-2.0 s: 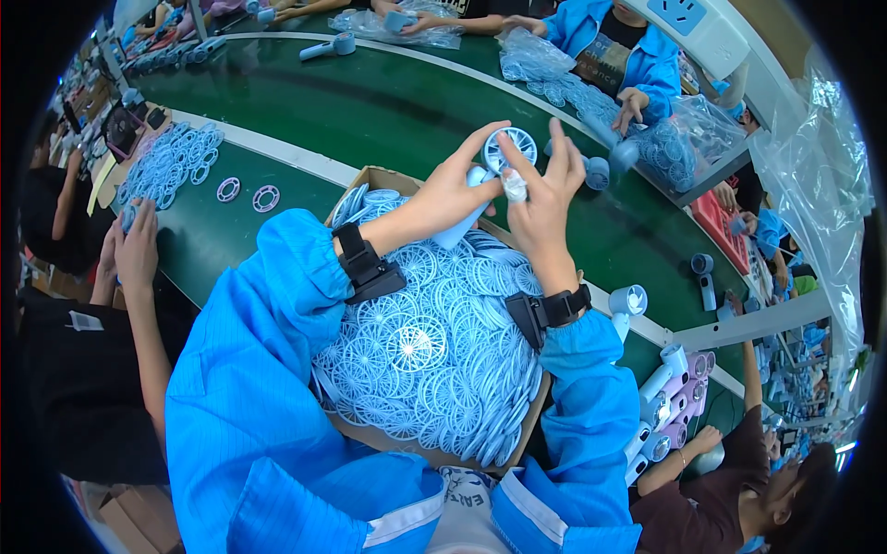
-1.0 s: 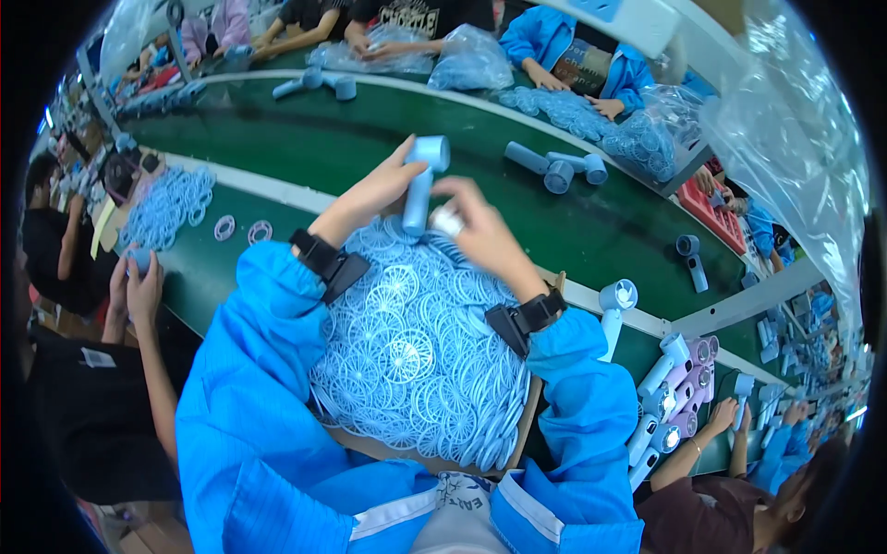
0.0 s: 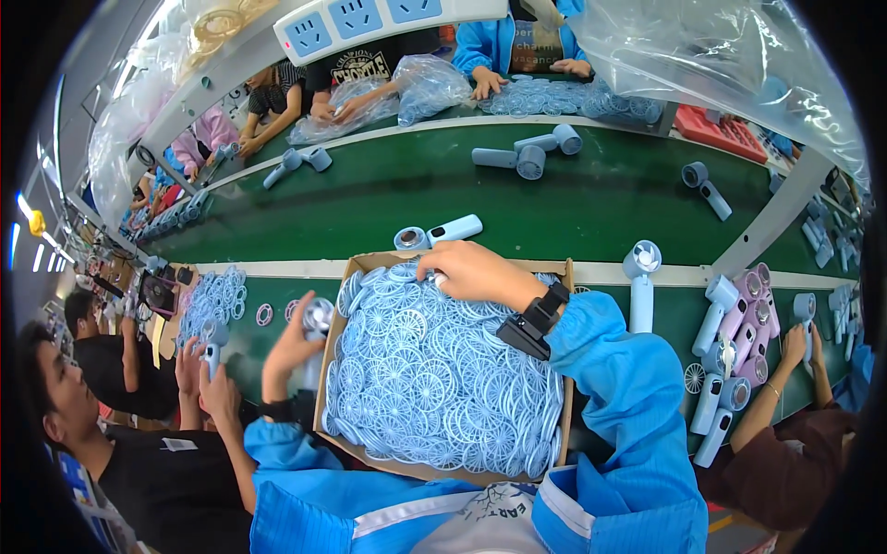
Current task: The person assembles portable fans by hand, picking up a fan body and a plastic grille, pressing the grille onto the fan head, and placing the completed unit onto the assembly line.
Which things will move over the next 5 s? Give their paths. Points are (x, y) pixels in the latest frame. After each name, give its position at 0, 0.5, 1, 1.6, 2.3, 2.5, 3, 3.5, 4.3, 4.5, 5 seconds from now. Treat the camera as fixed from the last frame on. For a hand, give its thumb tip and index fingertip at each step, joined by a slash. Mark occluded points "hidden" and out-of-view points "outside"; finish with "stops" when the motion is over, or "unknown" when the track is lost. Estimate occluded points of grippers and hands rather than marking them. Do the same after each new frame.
light blue handheld fan: (316, 332) (394, 200) (411, 222) (393, 218) (388, 216) (389, 215) (400, 227) (421, 231) stops
round light blue grille: (432, 277) (462, 219) (456, 207) (445, 212) (441, 214) (442, 214) (432, 217) (434, 206) stops
left hand: (326, 336)/(311, 294) (406, 180)/(388, 161) (438, 218)/(394, 172) (424, 211)/(367, 163) (421, 212)/(373, 164) (420, 212)/(370, 163) (425, 217)/(391, 175) (437, 240)/(418, 178) (438, 237)/(419, 180) (437, 239)/(420, 180) (442, 232)/(422, 179)
right hand: (445, 283)/(425, 279) (470, 210)/(460, 199) (469, 194)/(463, 183) (446, 207)/(435, 198) (458, 199)/(432, 202) (459, 198)/(431, 205) (433, 229)/(429, 205) (438, 231)/(426, 199) (440, 230)/(428, 201) (441, 231)/(431, 202) (438, 213)/(430, 177)

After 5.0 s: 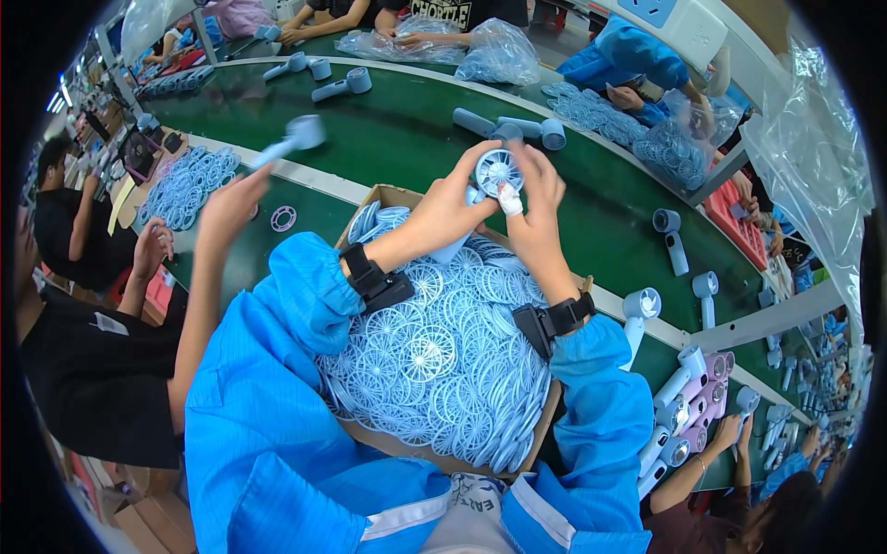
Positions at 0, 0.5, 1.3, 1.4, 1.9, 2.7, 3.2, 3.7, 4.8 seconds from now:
light blue handheld fan: (478, 194) (480, 194) (465, 195) (451, 175) (379, 142) stops
round light blue grille: (499, 173) (512, 181) (490, 161) (475, 159) (407, 152) stops
light blue handheld fan: (671, 238) (671, 238) (671, 238) (671, 238) (657, 228) (429, 173) (420, 165) stops
round light blue grille: hidden hidden hidden hidden hidden (524, 262) (465, 253) (511, 180) (496, 176)
left hand: (497, 206)/(497, 145) (503, 198)/(510, 138) (481, 170)/(480, 147) (469, 165)/(457, 143) (476, 177)/(490, 167) (487, 166)/(490, 156) (470, 157)/(438, 123) (496, 178)/(454, 101) (485, 167)/(446, 112)
right hand: (503, 186)/(514, 149) (516, 173)/(516, 147) (546, 198)/(541, 172) (587, 222)/(580, 199) (668, 261)/(672, 248) (522, 277)/(501, 254) (466, 257)/(446, 234) (518, 180)/(513, 162) (496, 205)/(500, 170)

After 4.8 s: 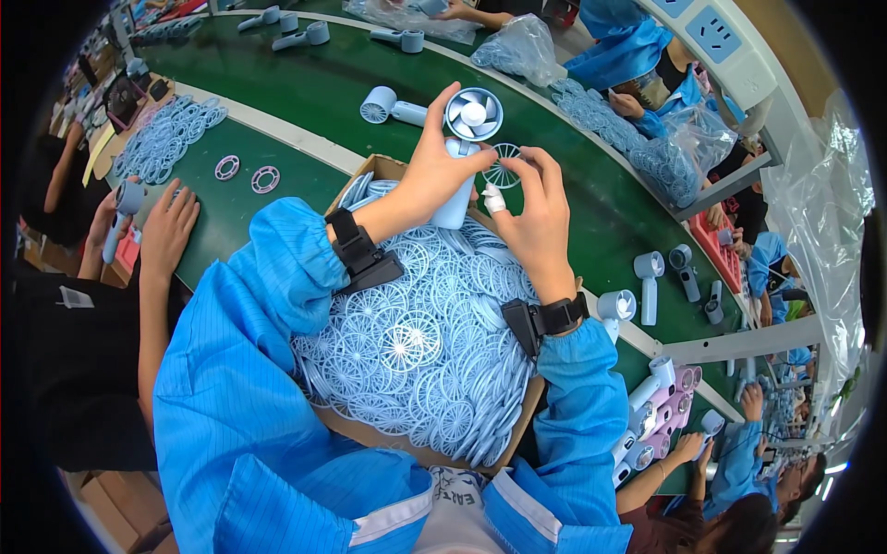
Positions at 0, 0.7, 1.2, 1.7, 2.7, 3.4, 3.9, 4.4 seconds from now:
light blue handheld fan: (463, 150) (478, 183) (476, 186) (478, 185) (479, 162) (477, 149) (488, 155) (482, 156)
round light blue grille: (503, 165) (512, 164) (510, 166) (510, 162) (528, 170) (519, 167) (533, 165) (529, 169)
left hand: (494, 155)/(460, 90) (497, 190)/(502, 130) (492, 191)/(501, 131) (495, 196)/(503, 138) (507, 172)/(487, 105) (509, 169)/(470, 81) (519, 186)/(476, 87) (511, 166)/(474, 87)
right hand: (498, 195)/(509, 160) (503, 190)/(517, 160) (502, 191)/(518, 161) (511, 185)/(516, 152) (533, 173)/(532, 158) (502, 189)/(529, 161) (509, 187)/(536, 164) (509, 191)/(538, 157)

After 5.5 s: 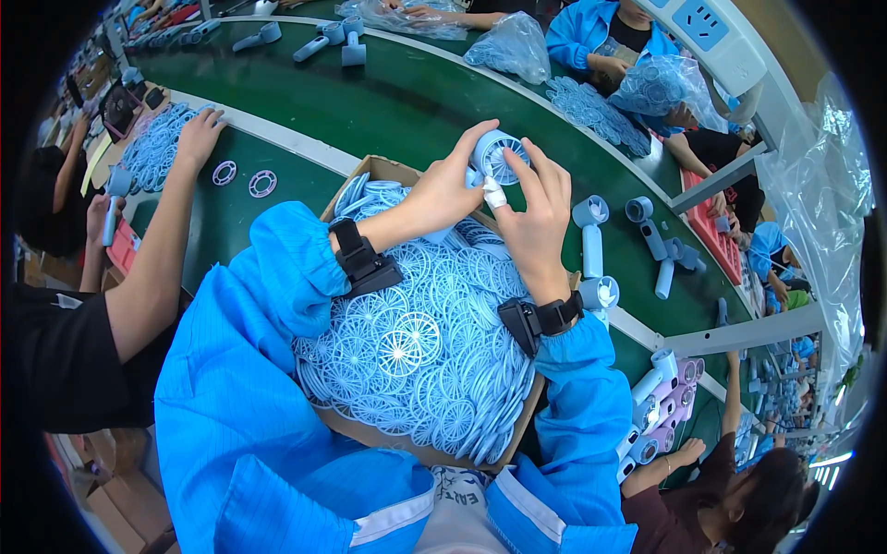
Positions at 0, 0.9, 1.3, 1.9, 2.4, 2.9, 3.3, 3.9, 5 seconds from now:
light blue handheld fan: (478, 175) (478, 179) (470, 182) (469, 180) (470, 177) (471, 179) (477, 175) (466, 150) (472, 160)
left hand: (485, 187)/(492, 121) (489, 190)/(497, 130) (487, 196)/(495, 139) (484, 192)/(493, 133) (483, 188)/(491, 129) (492, 189)/(499, 125) (489, 185)/(502, 126) (499, 169)/(455, 82) (507, 170)/(463, 93)
right hand: (494, 187)/(508, 152) (497, 190)/(505, 162) (490, 188)/(498, 162) (488, 186)/(499, 164) (487, 188)/(499, 167) (493, 182)/(495, 155) (502, 166)/(514, 132) (516, 176)/(533, 159) (501, 197)/(518, 160)

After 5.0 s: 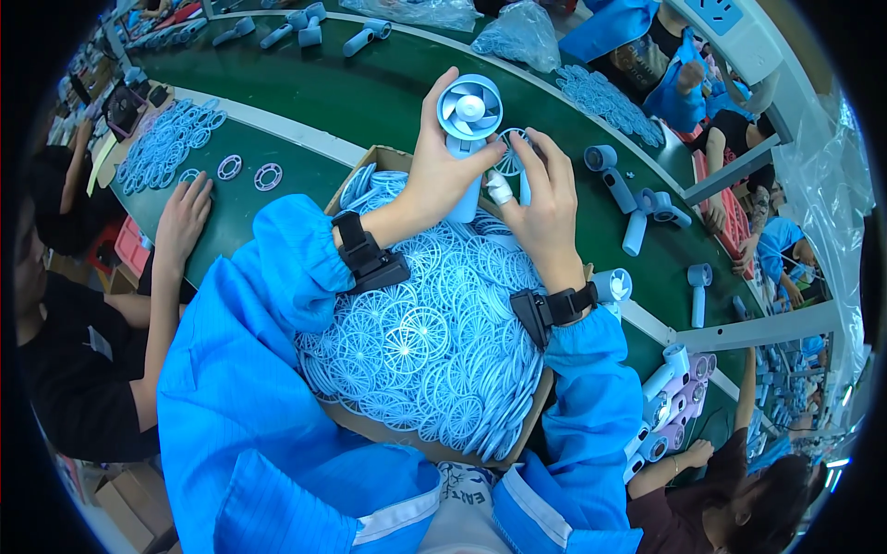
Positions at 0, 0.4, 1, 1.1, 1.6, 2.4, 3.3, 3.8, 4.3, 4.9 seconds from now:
light blue handheld fan: (467, 140) (400, 115) (428, 129) (438, 136) (460, 163) (445, 142) (455, 128) (433, 118) stops
round light blue grille: (511, 151) (465, 116) (480, 124) (487, 129) (493, 134) (488, 132) (422, 120) (408, 126) stops
light blue handheld fan: (550, 189) (550, 189) (550, 189) (550, 189) (550, 189) (550, 189) (550, 189) (468, 169) (511, 121) (503, 162)
round light blue grille: hidden hidden hidden hidden hidden hidden hidden (526, 272) (530, 266) (546, 191)
left hand: (503, 148)/(455, 72) (481, 166)/(472, 96) (484, 179)/(488, 108) (486, 180)/(490, 108) (497, 178)/(495, 116) (490, 140)/(497, 111) (476, 144)/(467, 119) (481, 165)/(468, 138) (495, 155)/(480, 109) (533, 167)/(499, 78)
right hand: (499, 179)/(514, 138) (487, 165)/(501, 126) (494, 170)/(503, 132) (497, 172)/(505, 134) (511, 162)/(507, 126) (509, 144)/(507, 119) (575, 203)/(563, 186) (534, 293)/(526, 256) (548, 289)/(537, 270) (557, 198)/(565, 181)

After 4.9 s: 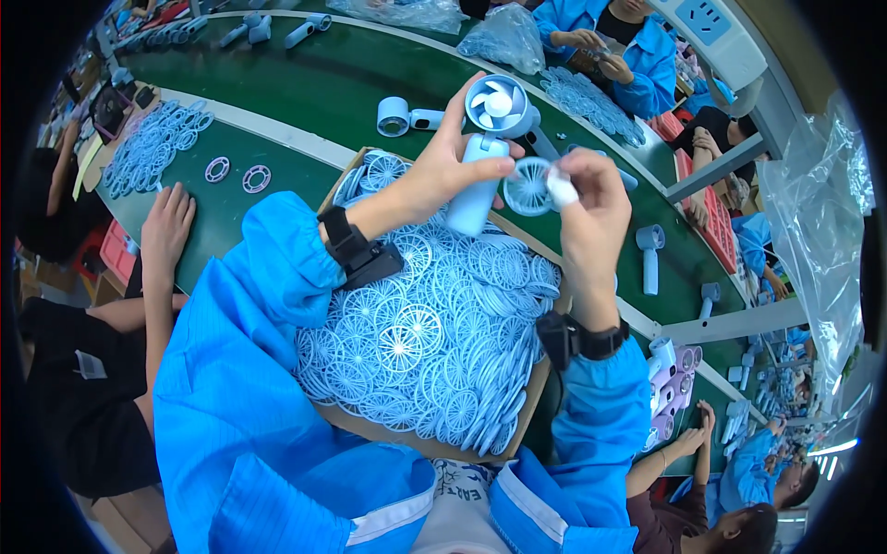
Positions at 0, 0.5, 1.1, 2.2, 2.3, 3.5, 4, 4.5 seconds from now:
light blue handheld fan: (485, 147) (475, 126) (465, 126) (444, 117) (445, 117) (467, 163) (477, 164) (475, 149)
round light blue grille: (529, 187) (520, 163) (511, 173) (500, 172) (502, 168) (497, 147) (504, 144) (500, 128)
left hand: (517, 163)/(485, 79) (512, 171)/(473, 69) (496, 181)/(469, 72) (484, 156)/(458, 64) (485, 154)/(458, 63) (479, 184)/(492, 109) (486, 151)/(497, 113) (487, 128)/(493, 112)
right hand: (540, 194)/(548, 177) (535, 166)/(530, 144) (523, 173)/(516, 161) (531, 178)/(490, 154) (525, 176)/(493, 151) (489, 175)/(497, 139) (503, 153)/(517, 121) (501, 165)/(508, 143)

